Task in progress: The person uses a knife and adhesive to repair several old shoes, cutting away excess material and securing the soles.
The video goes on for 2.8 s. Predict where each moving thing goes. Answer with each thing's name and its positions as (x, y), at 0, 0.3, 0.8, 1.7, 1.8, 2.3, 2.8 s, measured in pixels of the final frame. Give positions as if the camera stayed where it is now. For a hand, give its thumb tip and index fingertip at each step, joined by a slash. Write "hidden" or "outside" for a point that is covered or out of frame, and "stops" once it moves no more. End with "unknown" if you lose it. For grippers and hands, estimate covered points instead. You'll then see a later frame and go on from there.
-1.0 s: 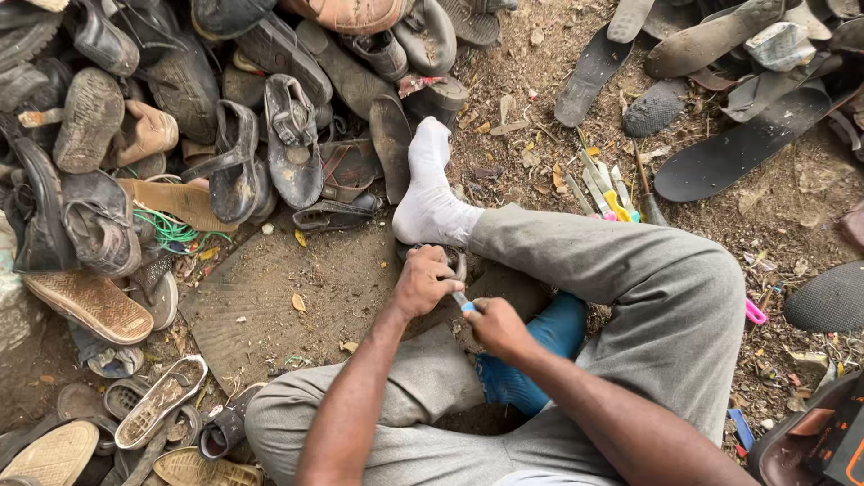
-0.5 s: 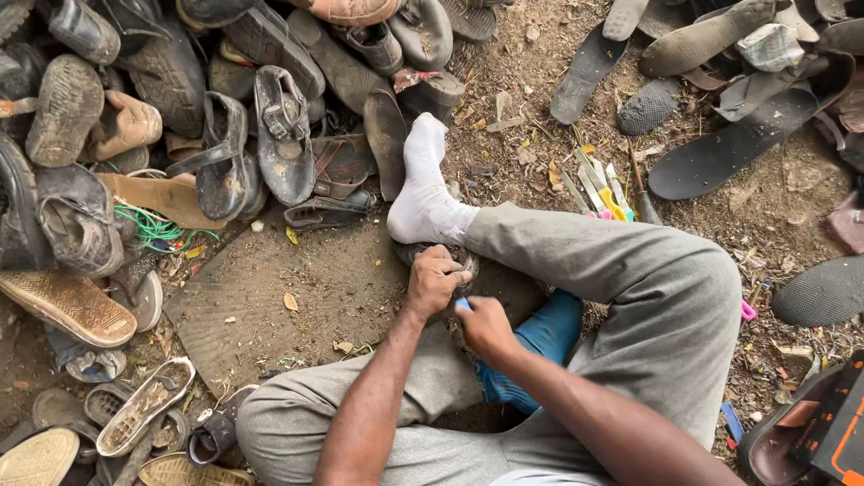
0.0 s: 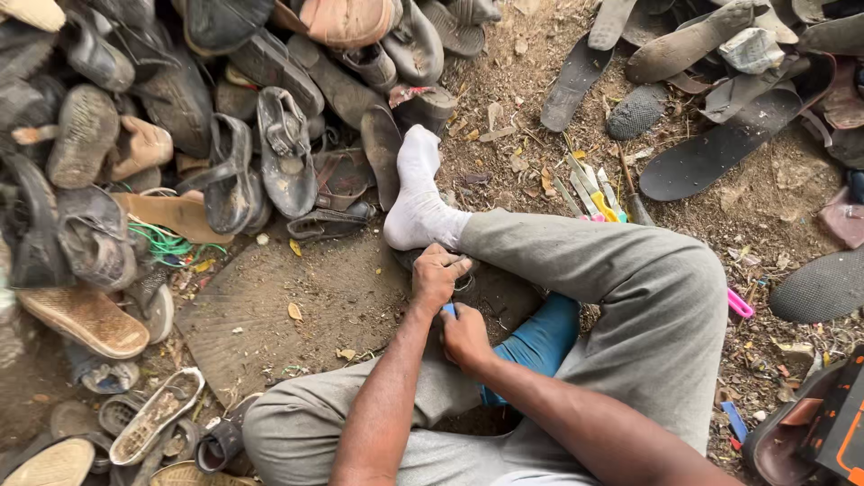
blue-handled utility knife: (448, 308) (463, 322) (433, 279) (430, 298) (423, 296) (441, 308) (430, 282)
small worn dark shoe: (439, 266) (447, 280) (384, 291) (398, 267) (391, 267) (403, 273) (400, 273)
left hand: (469, 262)/(461, 257) (444, 292)/(442, 294) (417, 272)/(409, 270) (392, 258)/(395, 266) (386, 257)/(391, 263) (399, 265)/(394, 268) (400, 261)/(402, 261)
right hand: (441, 309)/(441, 322) (457, 331)/(458, 343) (435, 288)/(442, 291) (438, 312)/(437, 308) (434, 305)/(432, 301) (441, 323)/(440, 317) (435, 292)/(435, 285)

